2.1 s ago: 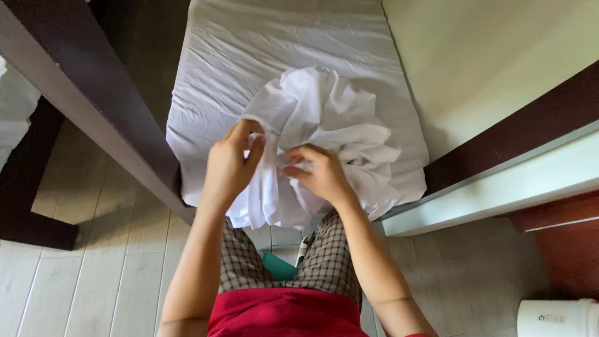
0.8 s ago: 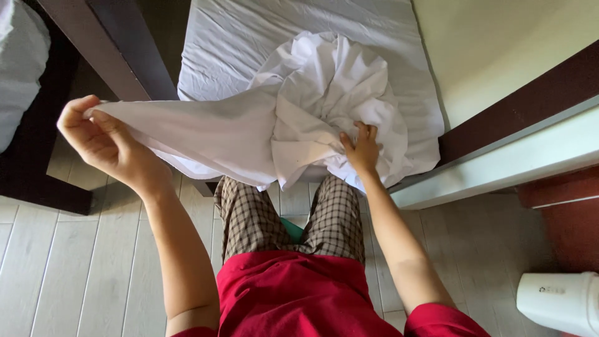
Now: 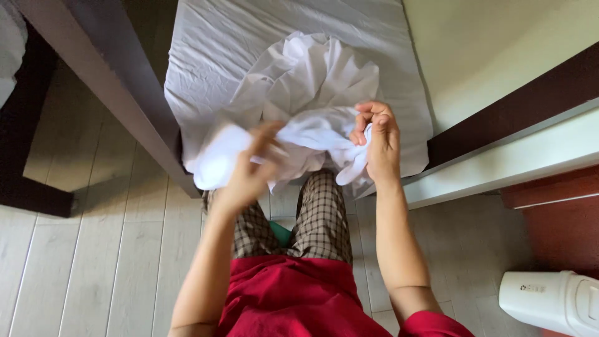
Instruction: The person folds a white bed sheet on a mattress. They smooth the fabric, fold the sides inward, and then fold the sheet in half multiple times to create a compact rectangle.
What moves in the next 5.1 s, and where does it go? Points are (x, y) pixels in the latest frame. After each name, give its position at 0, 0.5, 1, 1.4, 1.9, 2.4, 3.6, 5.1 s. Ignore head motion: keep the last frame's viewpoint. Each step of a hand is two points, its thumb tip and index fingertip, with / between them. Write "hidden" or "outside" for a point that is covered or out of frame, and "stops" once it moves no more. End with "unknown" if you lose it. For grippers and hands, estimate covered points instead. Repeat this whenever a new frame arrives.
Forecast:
white bed sheet: (295, 112) (311, 110) (312, 125) (317, 123) (306, 125) (303, 129) (317, 169) (318, 215)
left hand: (278, 163)/(283, 127) (298, 130)/(304, 124) (257, 107)/(262, 101) (277, 90)/(282, 86) (263, 65)/(264, 61) (209, 23)/(210, 36) (331, 203)/(336, 195) (275, 179)/(293, 163)
right hand: (384, 113)/(360, 107) (339, 136)/(345, 120) (325, 174)/(324, 161) (276, 201)/(282, 200) (264, 228)/(289, 223) (278, 242)/(294, 210) (366, 217)/(355, 200) (348, 314)/(334, 306)

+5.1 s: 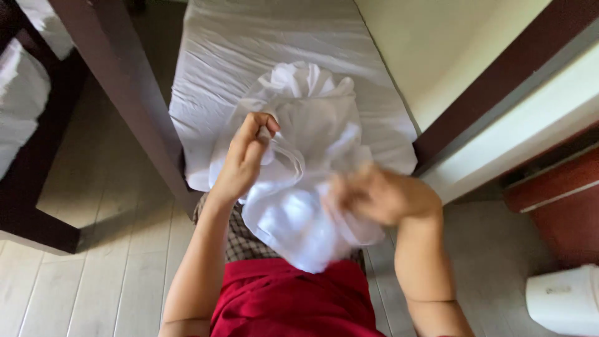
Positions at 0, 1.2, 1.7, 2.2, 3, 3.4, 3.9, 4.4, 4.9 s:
white bed sheet: (299, 159) (280, 141) (301, 135) (291, 117) (266, 53) (260, 84) (247, 140) (263, 105) (290, 62)
left hand: (262, 142)/(277, 128) (257, 132)/(263, 125) (270, 144)/(277, 132) (173, 107)/(158, 96) (218, 52)/(225, 35) (173, 45)/(164, 17) unknown
right hand: (332, 231)/(321, 231) (264, 133)/(256, 119) (279, 144)/(278, 139) (353, 167)/(360, 154) (286, 22)/outside (272, 150)/(282, 110) (333, 146)/(336, 138) (372, 69)/(390, 53) (319, 102)/(320, 92)

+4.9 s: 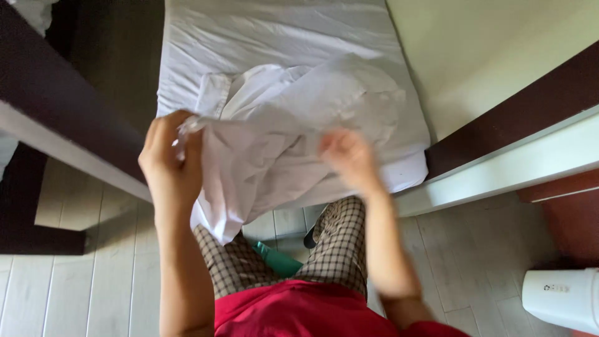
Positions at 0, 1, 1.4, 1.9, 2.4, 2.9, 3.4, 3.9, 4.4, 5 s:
white bed sheet: (285, 136) (261, 144) (259, 131) (264, 135) (266, 126) (263, 150) (275, 150) stops
left hand: (190, 128)/(191, 117) (113, 61)/(119, 58) (109, 37)/(113, 43) (97, 34)/(103, 59) unknown
right hand: (322, 152)/(324, 139) (323, 155)/(331, 148) (253, 188)/(252, 172) (244, 211)/(244, 198) (288, 206)/(284, 196) (349, 223)/(347, 225) (331, 166)/(338, 154) (318, 134)/(317, 124) (325, 132)/(330, 121) (339, 114)/(340, 104)

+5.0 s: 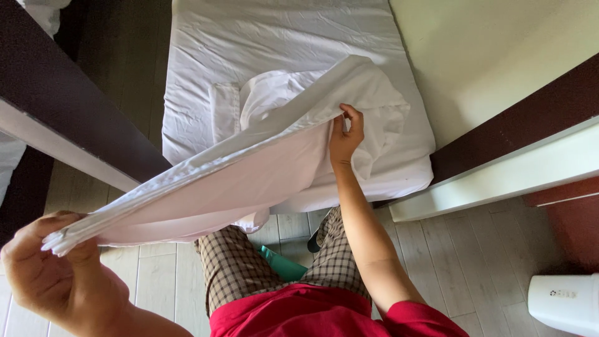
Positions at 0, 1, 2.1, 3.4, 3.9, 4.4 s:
white bed sheet: (276, 150) (289, 161) (291, 125) (296, 151) (300, 133) (304, 134)
left hand: (83, 224)/(60, 228) (61, 179)/(53, 173) (103, 127)/(86, 126) (185, 203)/(185, 180) (307, 163)/(316, 158) (305, 171)/(308, 157)
right hand: (341, 115)/(342, 105) (548, 102)/(571, 90) (479, 104)/(488, 92) (354, 176)/(349, 171) (324, 176)/(317, 172) (345, 172)/(345, 157)

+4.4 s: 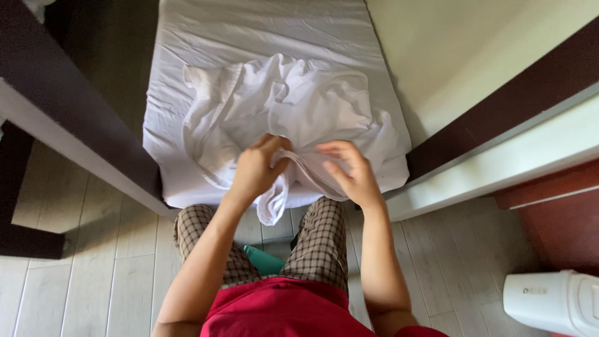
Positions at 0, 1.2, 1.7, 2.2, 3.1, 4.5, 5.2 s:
white bed sheet: (285, 126) (284, 118) (278, 116) (273, 146) (262, 151) (271, 157) (270, 163)
left hand: (287, 163)/(290, 149) (206, 87)/(201, 74) (193, 75)/(192, 63) (147, 203)/(150, 195) (166, 231)/(161, 222) (149, 218)/(146, 214) (187, 227)/(185, 213)
right hand: (324, 163)/(324, 148) (324, 181)/(329, 167) (313, 167)/(323, 156) (403, 157)/(399, 137) (295, 193)/(294, 183) (387, 213)/(390, 209) (372, 216)/(373, 213)

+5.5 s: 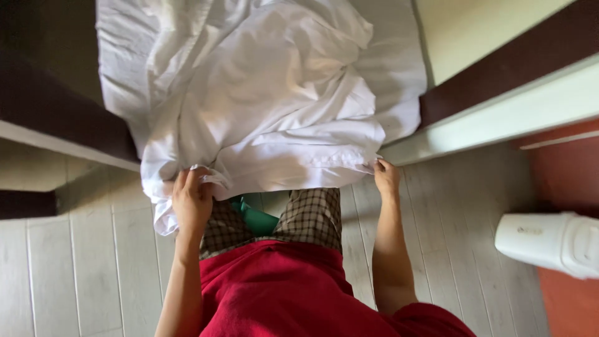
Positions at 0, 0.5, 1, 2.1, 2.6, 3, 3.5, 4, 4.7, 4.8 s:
white bed sheet: (262, 112) (260, 100) (253, 99) (255, 103) (288, 138) (229, 149) (192, 148) (201, 203) (263, 169) (262, 165)
left hand: (209, 183)/(207, 173) (127, 190)/(124, 175) (118, 187)/(116, 168) (124, 182)/(125, 169) (144, 225)/(150, 221) outside outside outside (262, 227)/(274, 196) (264, 216)/(271, 193)
right hand: (376, 160)/(377, 158) (463, 136)/(460, 139) (451, 142)/(458, 140) (482, 112)/(478, 100) outside (329, 99)/(329, 73) (204, 259)/(206, 237) (237, 279)/(230, 280) (282, 215)/(276, 208) (273, 219)/(269, 213)

